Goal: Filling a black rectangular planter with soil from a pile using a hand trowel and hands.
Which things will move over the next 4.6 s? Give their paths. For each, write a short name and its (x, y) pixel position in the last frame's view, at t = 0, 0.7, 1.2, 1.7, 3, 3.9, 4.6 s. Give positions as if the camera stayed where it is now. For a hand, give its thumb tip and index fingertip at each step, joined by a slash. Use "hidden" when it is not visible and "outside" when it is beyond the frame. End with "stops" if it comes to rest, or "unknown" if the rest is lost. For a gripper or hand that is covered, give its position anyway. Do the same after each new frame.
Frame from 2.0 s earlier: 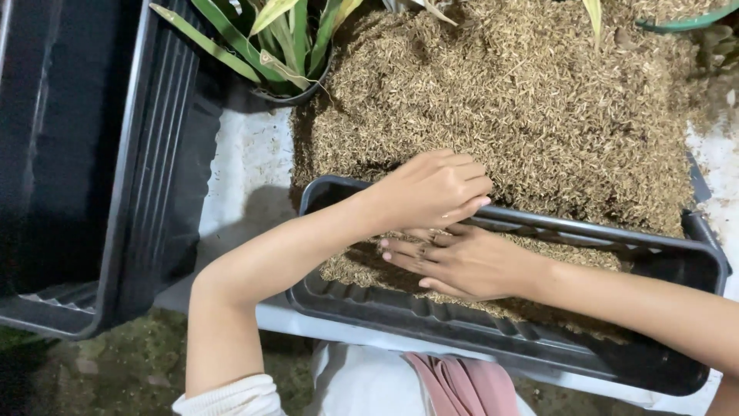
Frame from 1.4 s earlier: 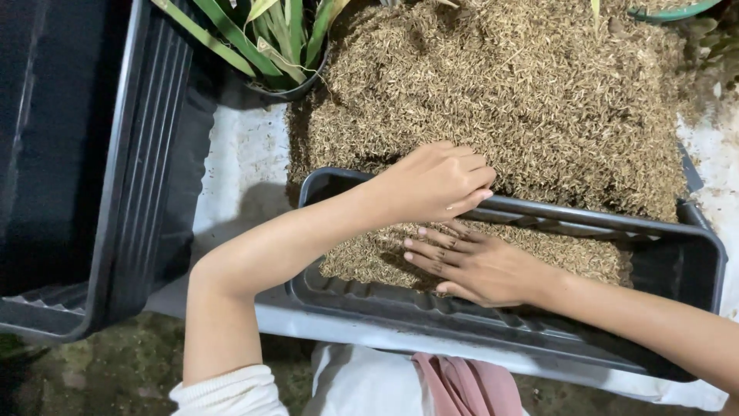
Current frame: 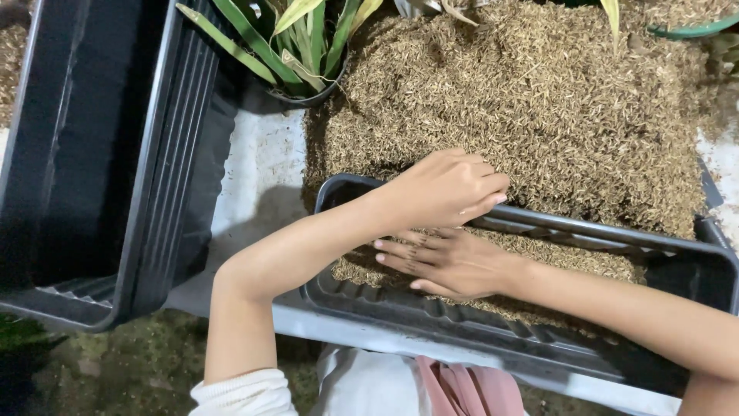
right hand: (415, 285)/(383, 258) (366, 284)/(350, 269) (380, 258)/(373, 238) (404, 282)/(372, 258) (464, 290)/(432, 260) (365, 265)/(384, 251) (358, 279)/(367, 251)

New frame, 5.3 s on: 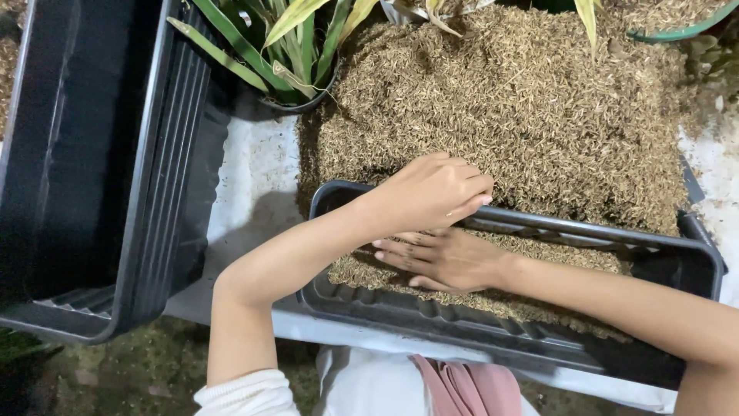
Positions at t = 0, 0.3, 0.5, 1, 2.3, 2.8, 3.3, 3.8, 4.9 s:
black hand trowel: (693, 191) (693, 191) (693, 191) (693, 191) (693, 191) (693, 191) outside (693, 191) outside
left hand: (480, 199)/(476, 190) (483, 200)/(479, 192) (481, 200)/(478, 192) (484, 199)/(480, 193) (498, 167)/(550, 189) (486, 201)/(507, 196) (422, 185)/(438, 169) (369, 190)/(377, 170) (382, 191)/(389, 172)
right hand: (413, 283)/(382, 258) (431, 294)/(400, 266) (437, 295)/(408, 265) (492, 305)/(477, 260) (468, 261)/(458, 211) (716, 230)/(736, 226) outside (703, 219)/(723, 215) outside

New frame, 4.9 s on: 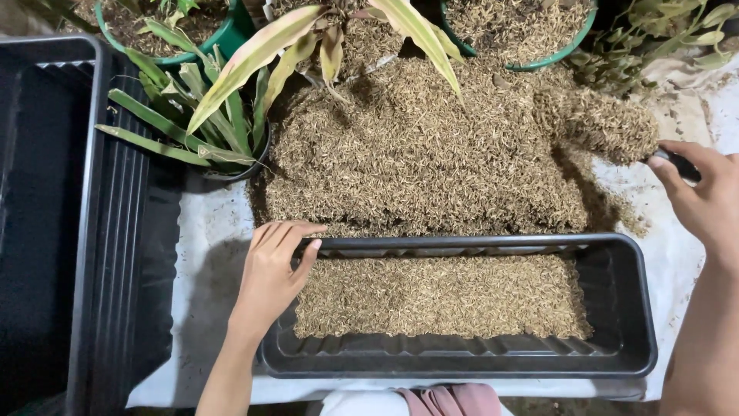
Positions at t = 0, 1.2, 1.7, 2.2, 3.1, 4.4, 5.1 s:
black hand trowel: (633, 141) (370, 302) (438, 269) (660, 154) (575, 140) (610, 131) (564, 198)
left hand: (318, 244)/(321, 226) (317, 231)/(325, 230) (317, 234)/(323, 228) (336, 244)/(344, 236) (387, 250)/(388, 240) (385, 249)/(387, 238) (381, 245)/(386, 238)
right hand: (656, 160)/(666, 145) (412, 303)/(410, 283) (522, 257)/(501, 243) (704, 167)/(690, 166) (602, 153)/(609, 143) (643, 142)/(648, 127) (602, 207)/(611, 189)

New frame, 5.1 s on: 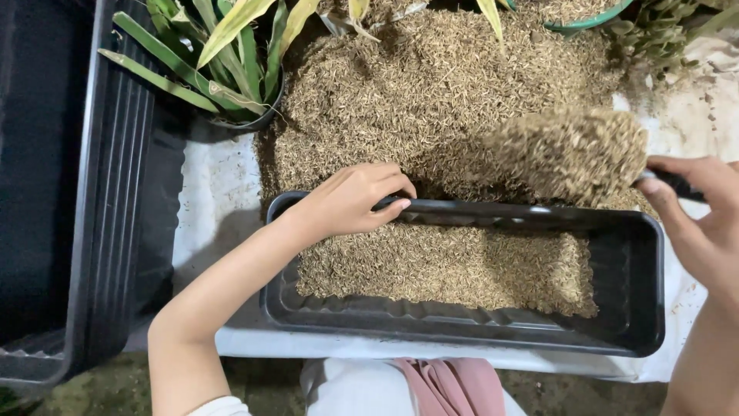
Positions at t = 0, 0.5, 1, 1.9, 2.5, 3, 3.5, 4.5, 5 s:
black hand trowel: (612, 162) (493, 255) (710, 172) (604, 135) (633, 127) (647, 111) (662, 107) (604, 266) (657, 210)
right hand: (640, 179)/(654, 160) (536, 261)/(531, 239) (722, 233)/(730, 215) (615, 154)/(622, 148) (652, 149)/(666, 138) (673, 132)/(681, 120) (692, 130)/(699, 116) (662, 284)/(659, 258) unknown

